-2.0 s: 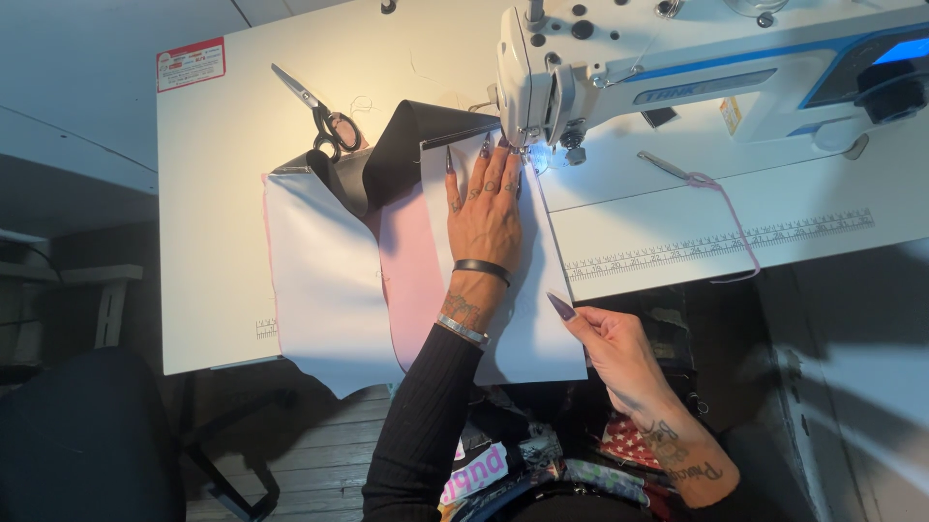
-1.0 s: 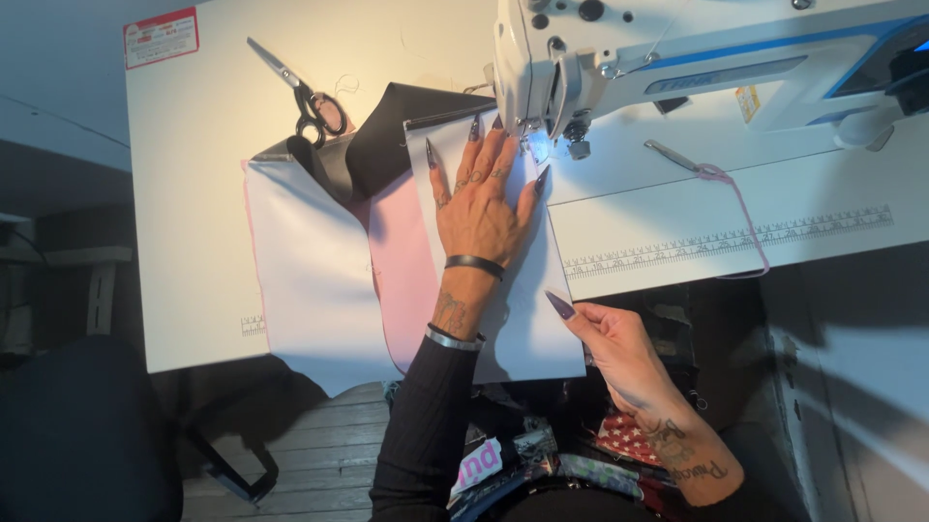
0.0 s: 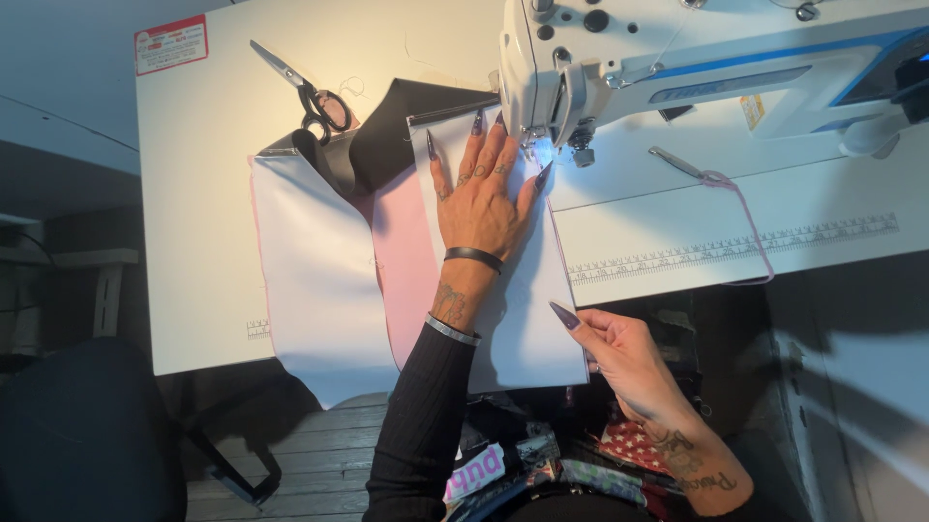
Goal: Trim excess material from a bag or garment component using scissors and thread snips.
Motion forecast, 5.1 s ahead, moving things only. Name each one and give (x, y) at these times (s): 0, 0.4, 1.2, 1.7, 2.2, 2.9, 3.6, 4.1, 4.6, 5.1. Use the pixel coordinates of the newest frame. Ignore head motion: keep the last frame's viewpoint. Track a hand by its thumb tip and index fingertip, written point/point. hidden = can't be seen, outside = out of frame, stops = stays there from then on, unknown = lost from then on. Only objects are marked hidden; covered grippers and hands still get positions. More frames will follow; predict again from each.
pink, white and black fabric piece: (409, 246) (411, 243) (427, 218) (422, 207) (425, 201) (426, 197) (427, 187) stops
left hand: (535, 179)/(513, 137) (532, 193)/(513, 151) (495, 67)/(483, 15) (491, 54)/(488, 31) (497, 57)/(491, 36) (497, 60)/(492, 48) (499, 55)/(491, 41) (499, 42)/(495, 32) (514, 71)/(495, 36) (515, 67)/(502, 29)
right hand: (570, 321)/(557, 327) (571, 323)/(559, 331) (562, 179)/(555, 201) (542, 150)/(547, 169) (540, 143)/(549, 161) (538, 136)/(550, 155) (541, 144)/(547, 166) (536, 147)/(541, 167) (539, 151)/(553, 165) (549, 157)/(552, 170)

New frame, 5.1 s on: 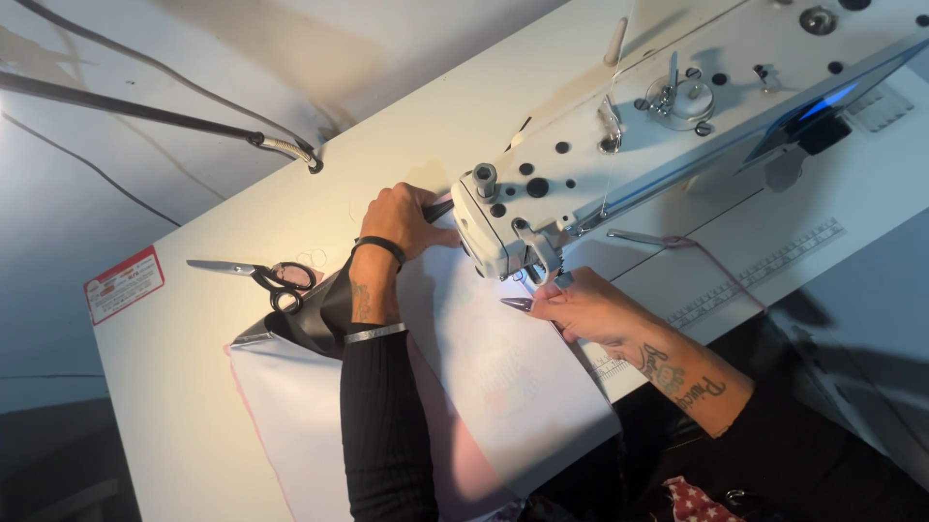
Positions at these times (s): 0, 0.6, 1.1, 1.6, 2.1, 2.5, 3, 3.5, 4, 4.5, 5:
pink, white and black fabric piece: (436, 377) (424, 370) (422, 366) (425, 365) (424, 364) (424, 361) (418, 358) (411, 348) (411, 351) (405, 333) (402, 322)
left hand: (465, 243)/(439, 213) (455, 244)/(431, 216) (456, 237)/(432, 214) (454, 235)/(429, 216) (453, 233)/(429, 213) (451, 232)/(426, 206) (446, 227)/(421, 204) (446, 221)/(422, 195) (450, 220)/(424, 198) (448, 210)/(423, 190) (446, 204)/(420, 185)
right hand: (530, 308)/(536, 313) (516, 310)/(523, 318) (516, 306)/(529, 311) (504, 298)/(524, 298) (511, 299)/(542, 273) (532, 314)/(540, 333) (522, 313)/(544, 308) (540, 329)/(543, 347) (547, 323)/(541, 339) (531, 304)/(540, 332) (530, 305)/(541, 316)

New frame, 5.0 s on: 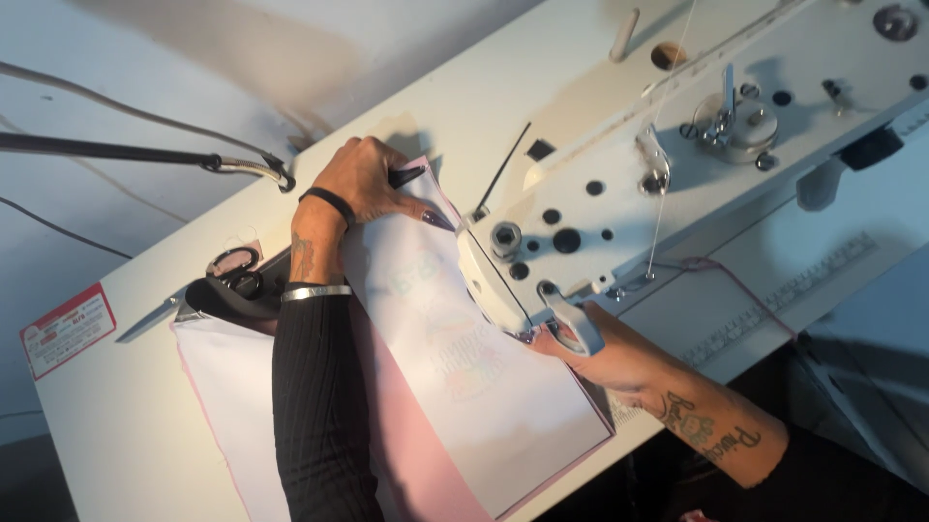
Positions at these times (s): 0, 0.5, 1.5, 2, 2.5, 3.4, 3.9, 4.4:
pink, white and black fabric piece: (389, 360) (381, 354) (380, 349) (378, 360) (385, 395) (377, 398) (379, 393) (381, 387)
left hand: (432, 218)/(401, 195) (430, 215)/(402, 193) (411, 211)/(389, 185) (430, 257)/(446, 219) (465, 322)/(464, 275) (466, 328)/(479, 291) (469, 335)/(478, 297) (466, 342)/(475, 303)
right hand: (532, 337)/(545, 348) (518, 342)/(537, 352) (557, 363)/(564, 374) (566, 372)/(570, 388) (578, 376)/(575, 384) (589, 395)/(581, 398) (600, 405)/(592, 395) (611, 397)/(600, 395)

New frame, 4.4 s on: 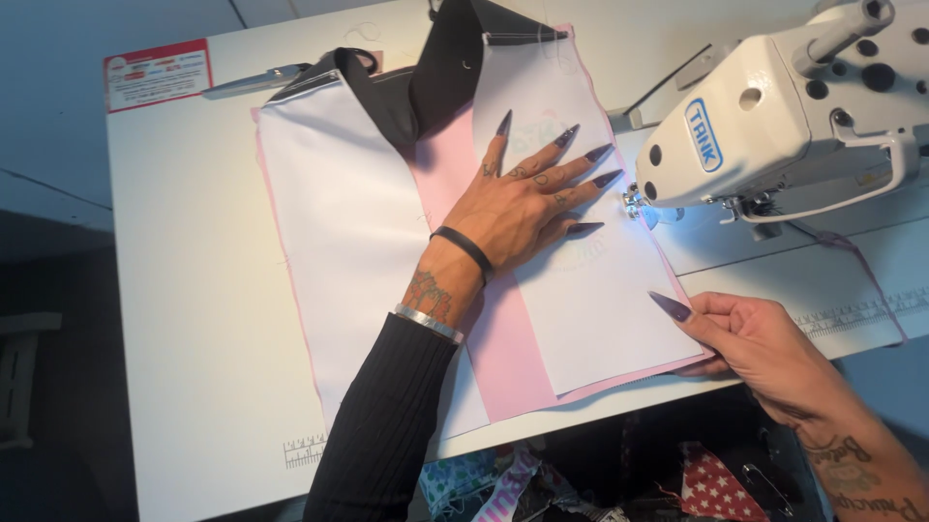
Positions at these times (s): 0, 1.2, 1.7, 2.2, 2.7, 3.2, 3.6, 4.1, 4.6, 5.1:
pink, white and black fabric piece: (457, 232) (473, 207) (492, 185) (482, 186) (478, 195) (477, 196) (461, 195) (466, 174) (474, 144) (469, 138)
left hand: (566, 221)/(597, 184) (581, 228)/(595, 186) (586, 120)/(623, 52) (582, 123)/(617, 63) (592, 134)/(583, 98) (584, 130)/(575, 93) (582, 128)/(573, 90) (581, 122)/(574, 81) (591, 107)/(587, 67) (584, 97)/(574, 56)
right hand: (685, 327)/(668, 324) (666, 295)/(649, 312) (665, 308)/(651, 318) (665, 292)/(645, 306) (670, 296)/(654, 313) (671, 295)/(658, 313) (664, 292)/(651, 310) (658, 286)/(643, 307) (652, 276)/(637, 296) (652, 267)/(639, 289)

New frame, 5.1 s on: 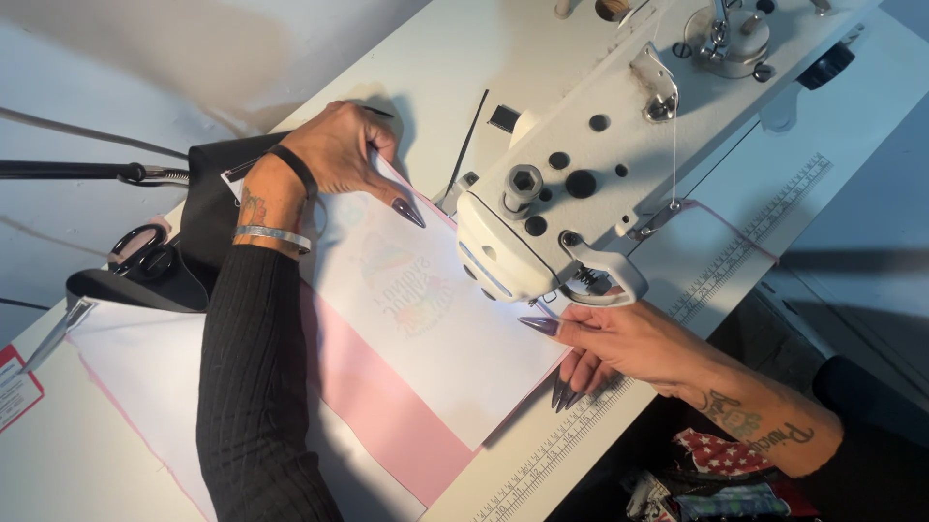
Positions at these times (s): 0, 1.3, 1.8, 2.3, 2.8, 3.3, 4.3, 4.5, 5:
pink, white and black fabric piece: (319, 319) (301, 321) (300, 313) (293, 316) (297, 316) (295, 316) (283, 346) (282, 354) (299, 405)
left hand: (403, 206)/(372, 175) (382, 199)/(349, 167) (373, 192)/(347, 163) (367, 200)/(334, 170) (363, 196)/(339, 167) (359, 196)/(347, 152) (372, 376)/(384, 323) (354, 373)/(389, 325) (452, 403)/(449, 361)
right hand: (556, 325)/(560, 345) (568, 330)/(558, 365) (572, 336)/(564, 340) (574, 364)/(582, 371) (541, 425)/(523, 371) (673, 328)/(674, 302) (780, 192)/(770, 161) (761, 195)/(753, 175) (767, 204)/(750, 191)

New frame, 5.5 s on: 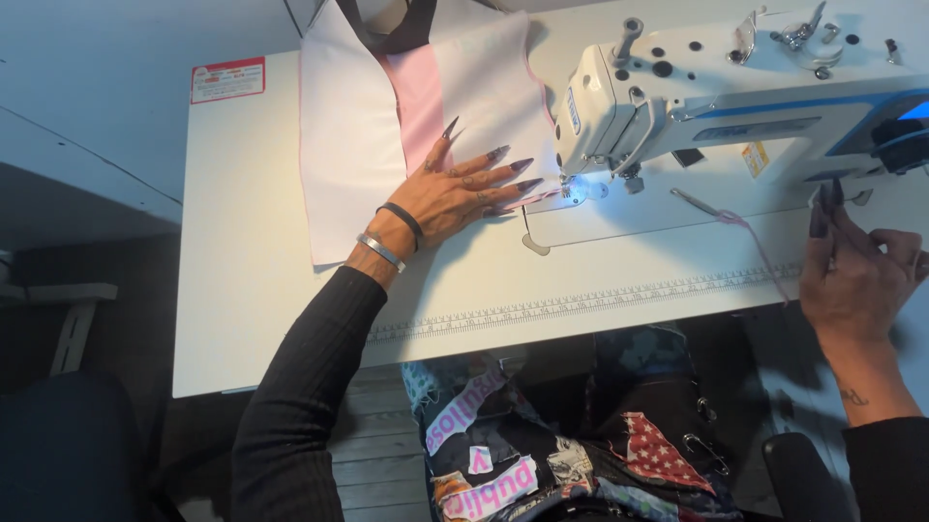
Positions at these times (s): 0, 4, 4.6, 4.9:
pink, white and black fabric piece: (421, 128) (442, 403) (440, 452) (429, 493)
left hand: (491, 210)/(520, 191) (480, 321)/(461, 321) (474, 368)/(455, 366) (459, 415)/(440, 409)

